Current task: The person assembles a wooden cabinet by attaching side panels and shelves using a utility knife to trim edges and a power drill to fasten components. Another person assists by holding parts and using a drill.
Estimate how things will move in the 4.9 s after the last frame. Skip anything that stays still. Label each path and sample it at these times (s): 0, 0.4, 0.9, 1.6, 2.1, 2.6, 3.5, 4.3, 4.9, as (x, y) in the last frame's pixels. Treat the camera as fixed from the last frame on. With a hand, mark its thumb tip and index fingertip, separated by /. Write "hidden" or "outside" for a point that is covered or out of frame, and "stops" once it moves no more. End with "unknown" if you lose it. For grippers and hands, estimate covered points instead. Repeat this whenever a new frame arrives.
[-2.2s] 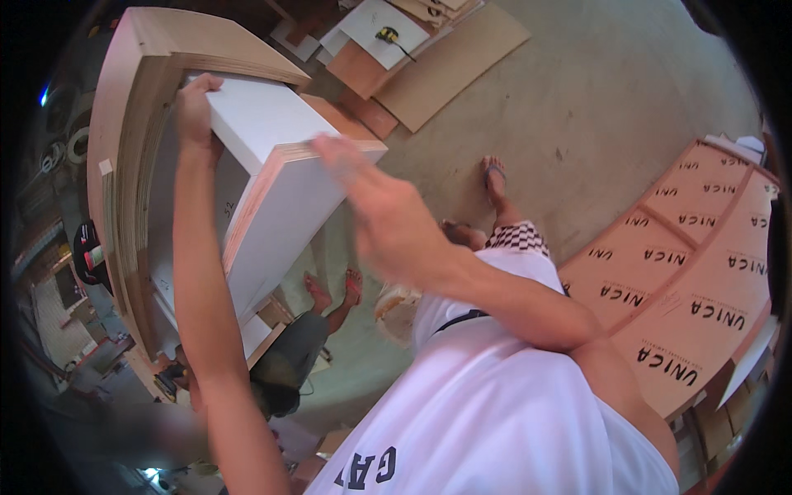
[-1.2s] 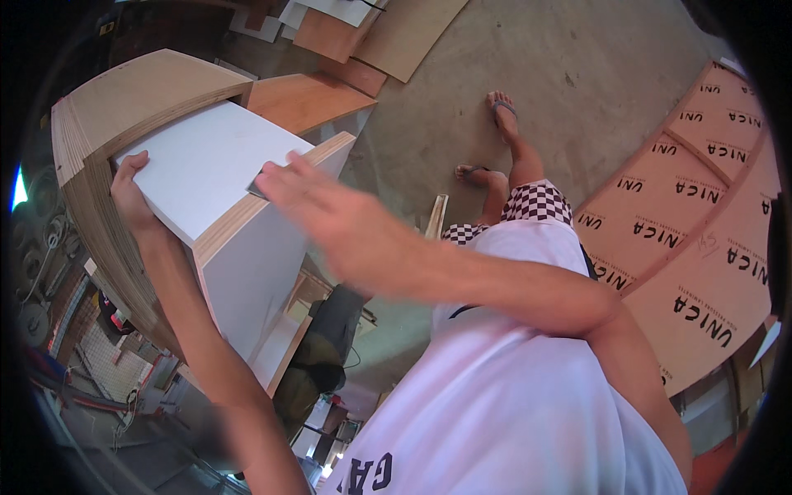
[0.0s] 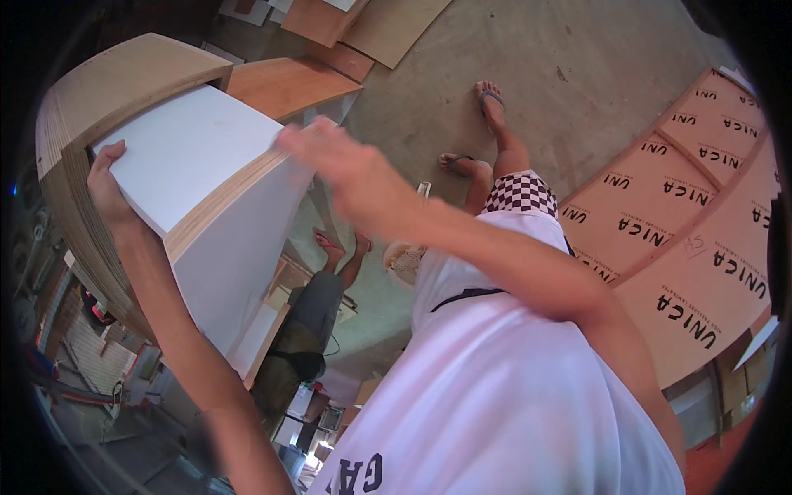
small dark folded sandpaper: hidden hidden hidden hidden (365, 136) (355, 134) (247, 189) (260, 164) (252, 183)
white drawer with plywood-edged front: (204, 229) (205, 225) (208, 226) (217, 222) (238, 203) (256, 177) (238, 209) (217, 210) (215, 215)
left hand: (122, 144)/(131, 138) (120, 142)/(130, 136) (121, 147)/(129, 144) (126, 142)/(138, 137) (125, 112)/(137, 111) (128, 109)/(132, 100) (132, 123)/(141, 120) (126, 130)/(135, 127) (130, 132)/(138, 129)
right hand: (344, 177)/(286, 134) (350, 167)/(305, 121) (369, 161)/(327, 124) (364, 144)/(323, 110) (377, 145)/(328, 109) (369, 141)/(319, 116) (335, 211)/(248, 164) (319, 207)/(241, 166) (318, 231)/(224, 181)

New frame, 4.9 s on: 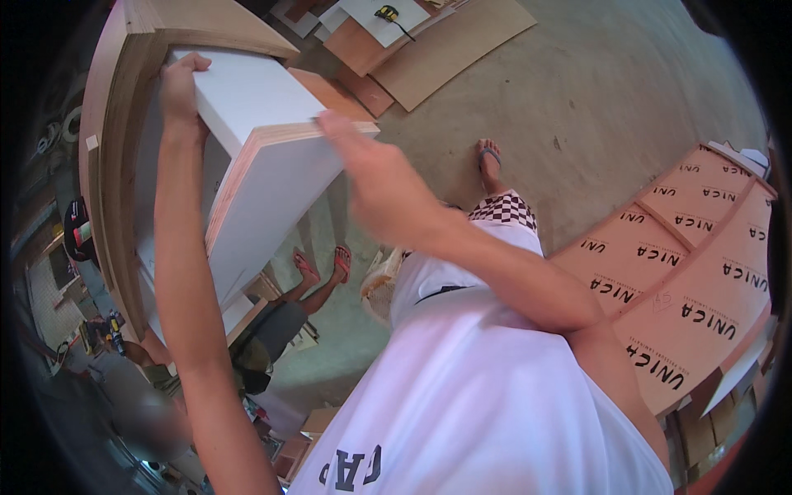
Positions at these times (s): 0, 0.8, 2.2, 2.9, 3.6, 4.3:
small dark folded sandpaper: (318, 123) (235, 151) hidden hidden (239, 145) hidden
white drawer with plywood-edged front: (241, 167) (244, 169) (233, 176) (227, 175) (229, 181) (231, 175)
left hand: (205, 61)/(211, 63) (192, 71)/(202, 71) (192, 71)/(203, 72) stops
right hand: (350, 183)/(301, 109) (325, 186)/(301, 140) (337, 175)/(323, 119) (328, 180)/(309, 119) (311, 188)/(274, 128) (353, 175)/(333, 123)

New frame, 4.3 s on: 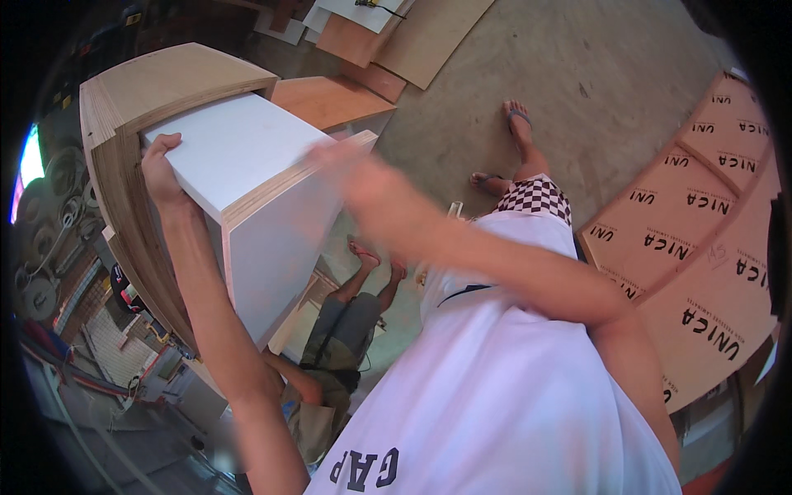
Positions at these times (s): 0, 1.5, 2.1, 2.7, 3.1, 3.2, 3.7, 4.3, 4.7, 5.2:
small dark folded sandpaper: hidden (229, 222) (342, 113) (286, 153) (239, 193) (229, 211) (416, 112) (379, 107) (341, 105) (256, 184)
white drawer with plywood-edged front: (247, 217) (247, 217) (261, 207) (268, 201) (267, 201) (268, 199) (269, 196) (270, 199) (262, 196) (260, 197)
left hand: (176, 133)/(188, 126) (183, 134)/(190, 131) (181, 136)/(189, 129) (183, 126)/(185, 119) (187, 121)/(180, 115) (189, 119)/(178, 115) (185, 131)/(186, 121) (181, 124)/(188, 122) (182, 125)/(190, 119) (180, 117)/(190, 111)
right hand: (355, 197)/(318, 152) (322, 253)/(224, 209) (395, 150)/(347, 108) (416, 160)/(371, 134) (339, 192)/(240, 172) (321, 217)/(215, 207) (437, 140)/(405, 101) (379, 181)/(309, 151) (400, 143)/(342, 96) (326, 198)/(237, 170)

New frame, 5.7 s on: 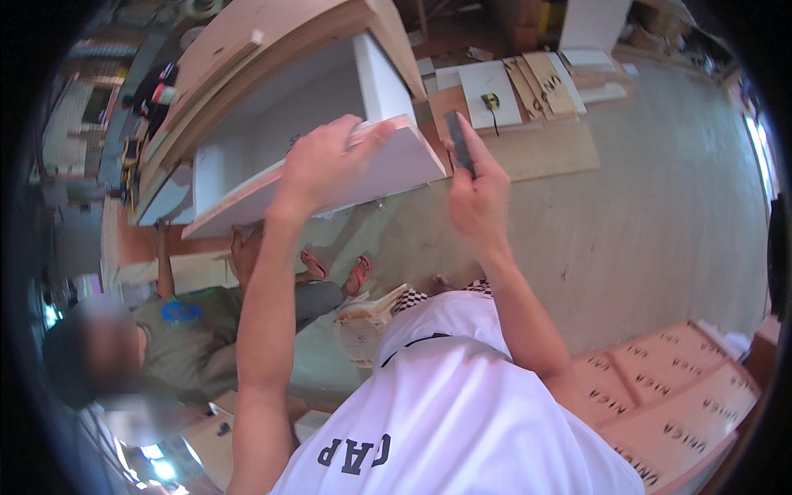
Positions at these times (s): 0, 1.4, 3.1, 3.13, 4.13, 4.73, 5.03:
small dark folded sandpaper: (459, 141) (589, 268) (650, 177) (640, 183) (624, 243) (615, 245) (619, 198)
white drawer with plywood-edged front: (303, 148) (295, 121) hidden hidden (279, 124) (265, 127) (269, 115)
left hand: (389, 132)/(358, 137) (373, 248)/(347, 251) (398, 130)/(349, 141) (394, 133)/(347, 146) (387, 75)/(326, 110) (369, 41)/(308, 67) (383, 38)/(365, 44)
right hand: (458, 168)/(457, 118) (577, 275)/(580, 279) (641, 175)/(640, 184) (637, 185)/(636, 192) (616, 246)/(613, 252) (607, 252)/(605, 256) (613, 207)/(615, 214)

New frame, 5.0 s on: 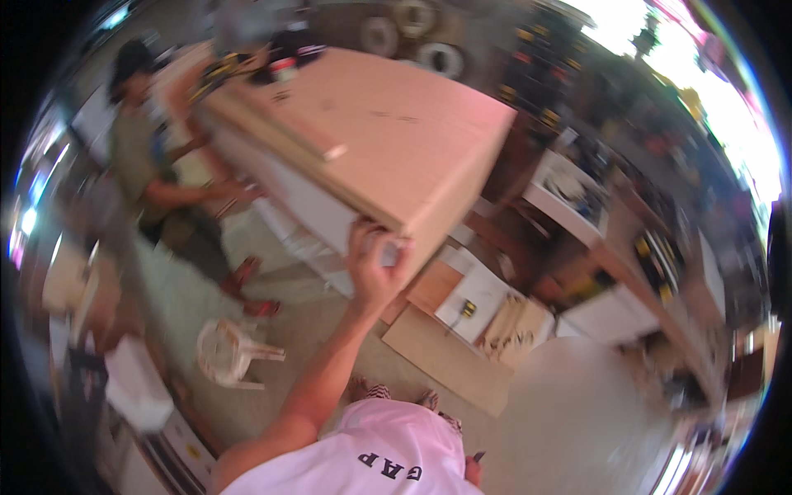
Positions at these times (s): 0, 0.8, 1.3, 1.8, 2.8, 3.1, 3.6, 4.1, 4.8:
small dark folded sandpaper: (478, 457) (513, 360) (502, 388) (489, 416) (490, 422) (485, 405) (464, 306) (422, 288) (412, 257)
white drawer with plywood-edged front: (303, 198) (296, 207) (289, 203) (284, 198) (278, 195) (274, 188) (283, 202) (286, 212) (300, 210)
left hand: (410, 245)/(396, 237) (399, 251)/(381, 227) (416, 251)/(376, 217) (412, 235)/(379, 224) (412, 236)/(376, 225) (411, 237)/(373, 215) (417, 236)/(375, 215) (413, 237)/(376, 219) (366, 237)/(361, 211)
right hand: (467, 458)/(463, 463) (506, 364)/(504, 367) (469, 441)/(468, 447) (477, 421)/(477, 422) (478, 425)/(476, 428) (474, 407)/(473, 410) (433, 298)/(457, 290) (390, 272)/(419, 272) (387, 250)/(421, 256)

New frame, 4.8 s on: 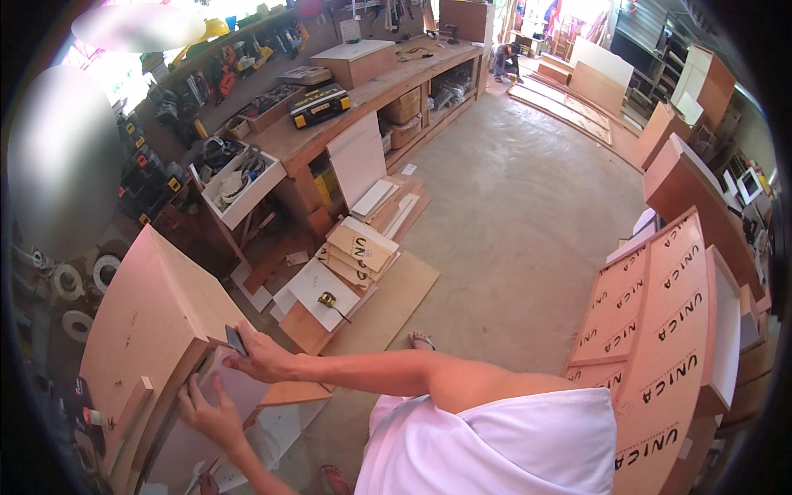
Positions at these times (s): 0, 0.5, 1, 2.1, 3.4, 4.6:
small dark folded sandpaper: (235, 340) (255, 337) (281, 366) (333, 414) (365, 411) (318, 443)
white drawer with plywood-edged front: (198, 433) (208, 434) (215, 463) (232, 478) (229, 455) (254, 459)
left hand: (213, 376)/(194, 376) (222, 380)/(204, 379) (252, 412)/(233, 416) (302, 459)/(277, 468) (245, 338)/(230, 330) (197, 334)/(176, 318)
right hand: (227, 361)/(235, 332) (247, 354)/(248, 337) (271, 389)/(273, 369) (321, 430)/(322, 417) (357, 423)/(340, 403) (347, 452)/(312, 438)

